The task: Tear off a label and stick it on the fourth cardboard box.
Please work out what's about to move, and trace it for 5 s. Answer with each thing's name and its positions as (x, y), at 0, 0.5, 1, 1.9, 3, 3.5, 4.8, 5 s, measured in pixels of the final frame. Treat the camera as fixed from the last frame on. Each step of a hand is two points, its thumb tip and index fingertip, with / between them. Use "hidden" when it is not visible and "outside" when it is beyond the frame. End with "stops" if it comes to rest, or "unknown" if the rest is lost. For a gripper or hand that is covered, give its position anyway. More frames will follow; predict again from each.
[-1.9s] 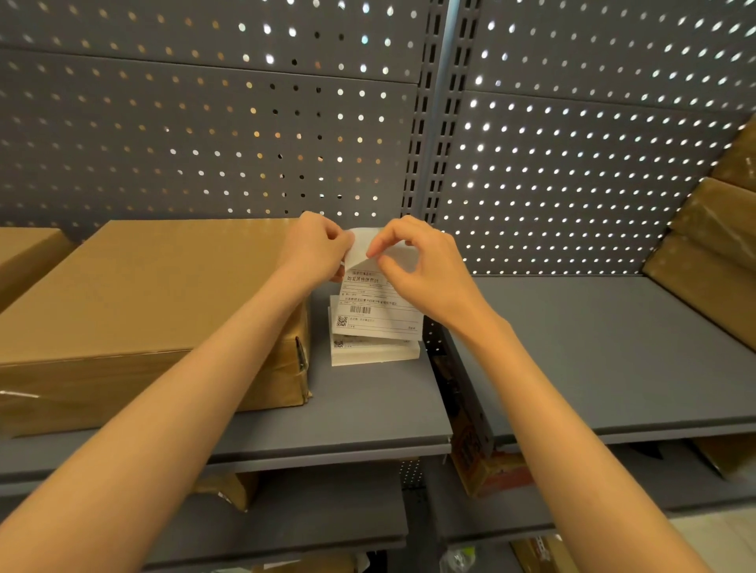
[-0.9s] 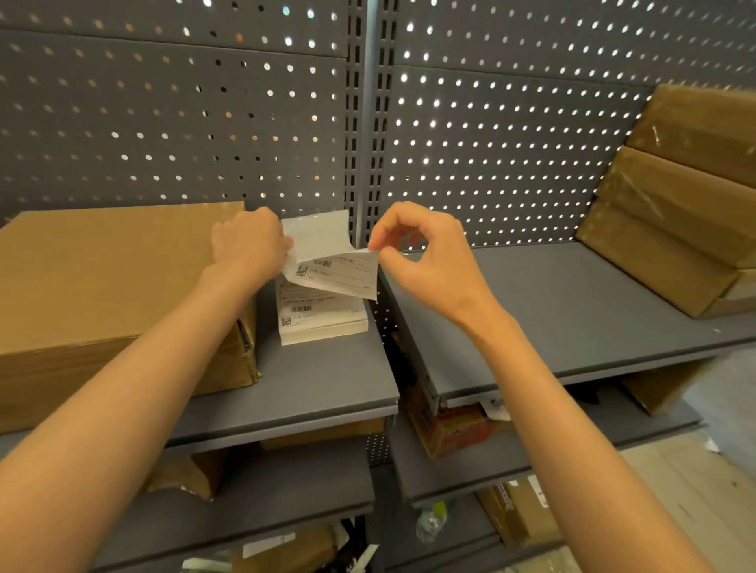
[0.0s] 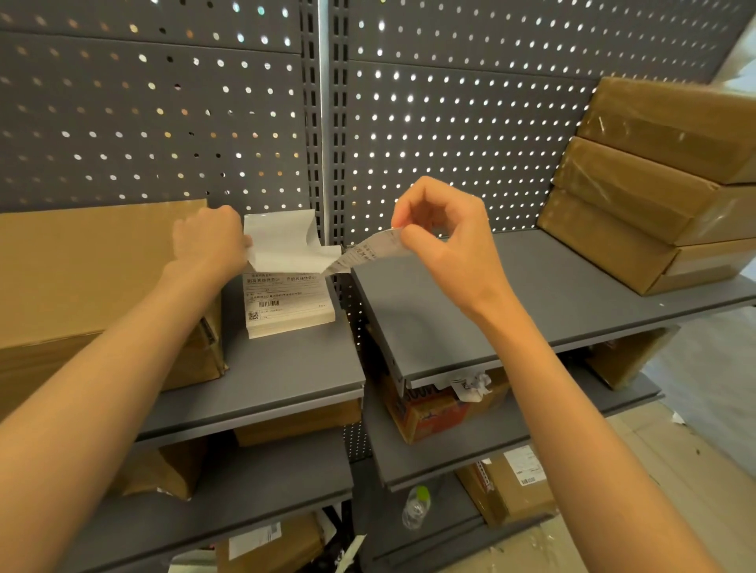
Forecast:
white printed shipping label: (369, 249) (364, 287) (272, 265) (142, 205) (76, 227) (76, 243) (74, 260) (75, 275)
folded stack of labels on backing strip: (287, 281) (245, 262) stops
left hand: (244, 233)/(227, 234) (283, 184)/(278, 196) (253, 209)/(255, 215) (58, 160)/(68, 163) outside (15, 224)/outside (7, 212)/(22, 205) (51, 235)/(86, 226)
right hand: (401, 230)/(396, 227) (375, 224)/(365, 222) (279, 208)/(249, 193) (195, 193)/(198, 199) (108, 196)/(110, 193) (122, 218)/(126, 217) (102, 187)/(123, 209) (25, 213)/(44, 240)

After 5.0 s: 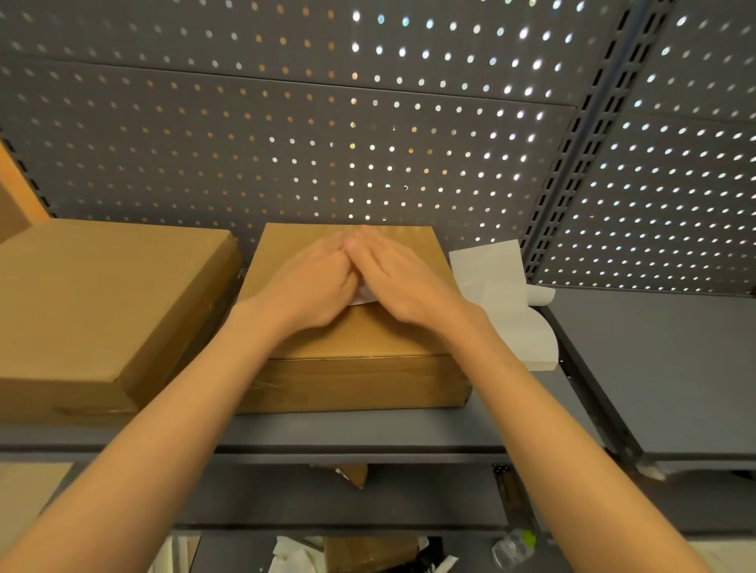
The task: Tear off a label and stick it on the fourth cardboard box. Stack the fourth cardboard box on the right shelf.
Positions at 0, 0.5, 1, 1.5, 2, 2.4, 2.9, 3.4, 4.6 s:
white printed shipping label: (361, 293) (357, 279) (357, 272) (357, 276) (360, 285) (360, 285) (361, 282) (359, 247) (612, 246)
flat brown cardboard box: (352, 319) (352, 319) (352, 319) (352, 319) (352, 319) (352, 319) (351, 320) (345, 287) (579, 291)
left hand: (360, 260)/(368, 250) (336, 270)/(335, 249) (350, 291)/(354, 261) (359, 309)/(367, 268) (321, 314)/(323, 276) (315, 313)/(309, 276) (275, 298)/(261, 282) (260, 269)/(259, 251) (462, 256)/(459, 205)
right hand: (354, 243)/(345, 261) (383, 257)/(381, 260) (361, 289)/(364, 268) (349, 311)/(352, 278) (397, 317)/(396, 287) (409, 309)/(414, 282) (431, 303)/(437, 290) (432, 283)/(434, 265) (722, 330)/(734, 288)

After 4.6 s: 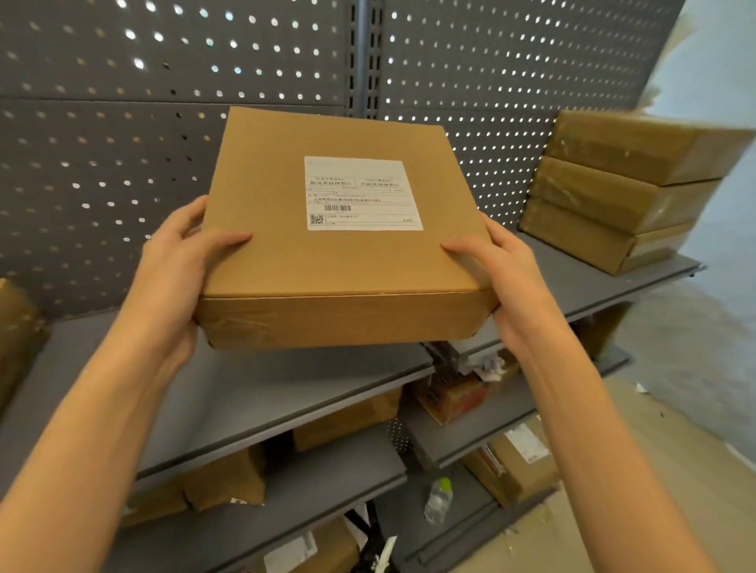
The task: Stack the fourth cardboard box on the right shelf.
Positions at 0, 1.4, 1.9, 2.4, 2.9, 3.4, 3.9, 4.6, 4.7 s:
white printed shipping label: (360, 194) outside outside outside outside outside (738, 58) hidden hidden
flat brown cardboard box: (345, 230) (749, 59) outside outside outside (746, 89) (723, 93) stops
left hand: (248, 225)/(239, 186) (702, 51)/(707, 20) (746, 57)/(729, 19) outside/(745, 33) outside (754, 44)/outside (743, 41)/(713, 56) (742, 132)/(717, 122) (732, 155)/(706, 149)
right hand: (442, 235)/(446, 208) outside outside outside outside outside/(755, 71) outside/(732, 72) outside outside

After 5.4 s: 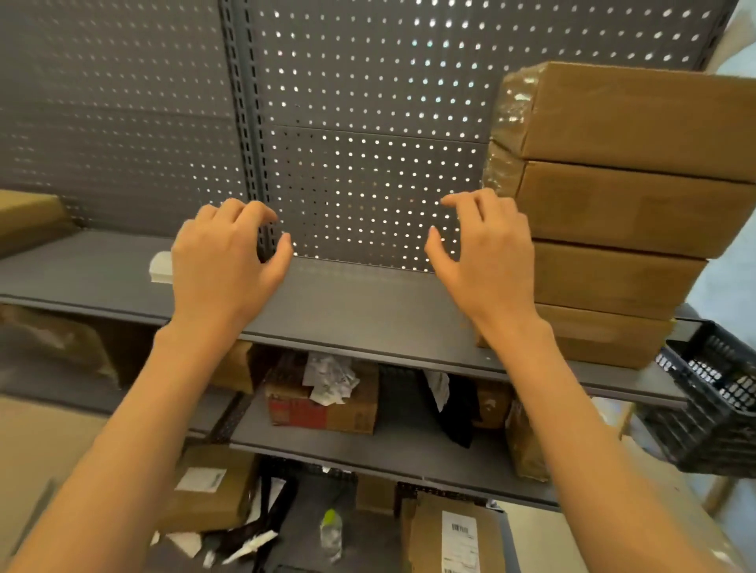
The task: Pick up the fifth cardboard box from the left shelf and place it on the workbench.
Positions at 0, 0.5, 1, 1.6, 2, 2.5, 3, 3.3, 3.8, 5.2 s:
flat brown cardboard box: (30, 220) (30, 220) (30, 220) (30, 220) (30, 220) (38, 251) (29, 223) (55, 218) (62, 236) (30, 228)
left hand: (284, 232)/(265, 220) outside outside outside outside outside outside outside outside/(2, 211) (17, 199)/(30, 186)
right hand: (437, 227)/(447, 205) (111, 209)/(125, 190) outside outside outside outside outside outside/(27, 187) (86, 225)/(105, 220) (133, 225)/(159, 215)

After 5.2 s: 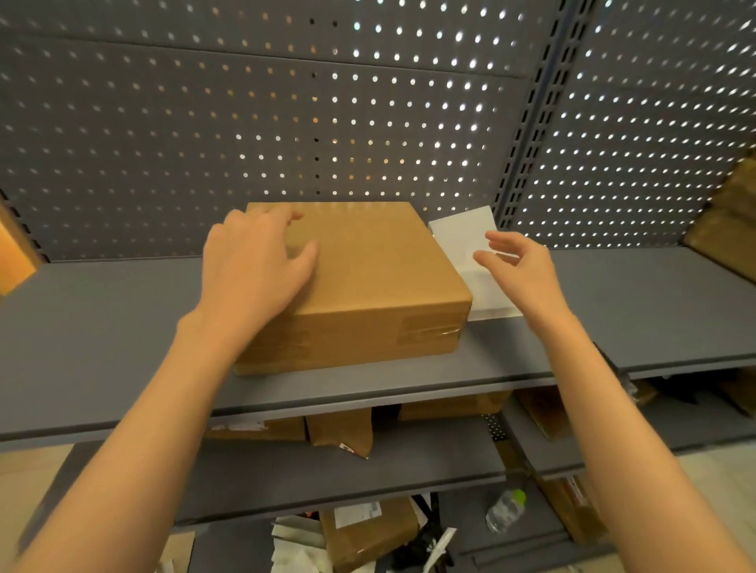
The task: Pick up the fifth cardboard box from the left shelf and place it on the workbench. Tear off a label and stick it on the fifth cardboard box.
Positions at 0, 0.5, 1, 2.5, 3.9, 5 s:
white printed shipping label: hidden hidden (516, 280) (507, 213) stops
folded stack of labels on backing strip: (475, 269) (475, 269) (491, 270) (493, 275) stops
left hand: (313, 235)/(296, 206) (433, 235)/(418, 213) (497, 224)/(468, 216) (490, 169)/(498, 186) (494, 176)/(494, 192) (505, 169)/(510, 186)
right hand: (477, 249)/(486, 227) (517, 276)/(524, 257) (543, 224)/(536, 204) (503, 194)/(495, 173) (503, 191)/(503, 182) (511, 190)/(507, 180)

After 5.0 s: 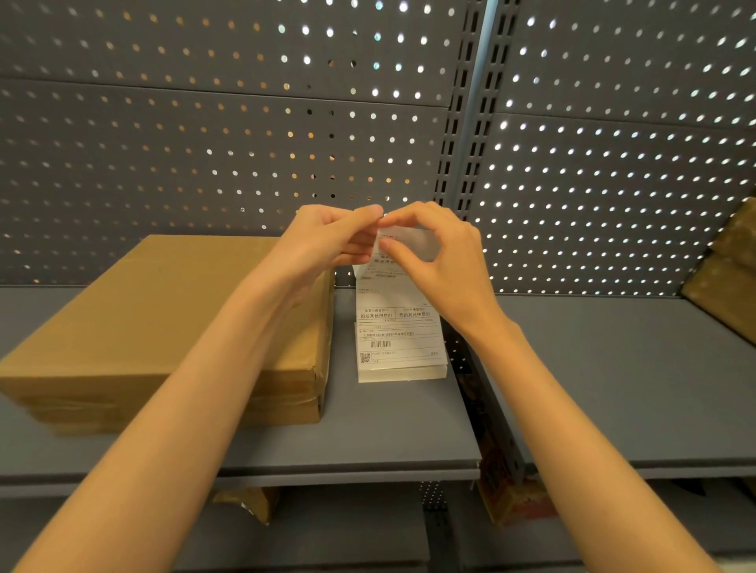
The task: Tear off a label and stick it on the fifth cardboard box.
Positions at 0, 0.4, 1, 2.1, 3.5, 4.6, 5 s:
white printed shipping label: (392, 262) (393, 261) (392, 263) (396, 263) (400, 269) (398, 323) (435, 285)
left hand: (381, 211)/(392, 230) (385, 219)/(390, 233) (387, 222)/(386, 233) (387, 222)/(395, 236) (385, 225)/(389, 244) (344, 239)/(350, 260) (343, 243)/(344, 264)
right hand: (384, 235)/(380, 223) (384, 239)/(381, 216) (382, 241)/(380, 228) (388, 241)/(384, 225) (389, 253)/(390, 248) (434, 281)/(434, 281) (471, 278)/(475, 278)

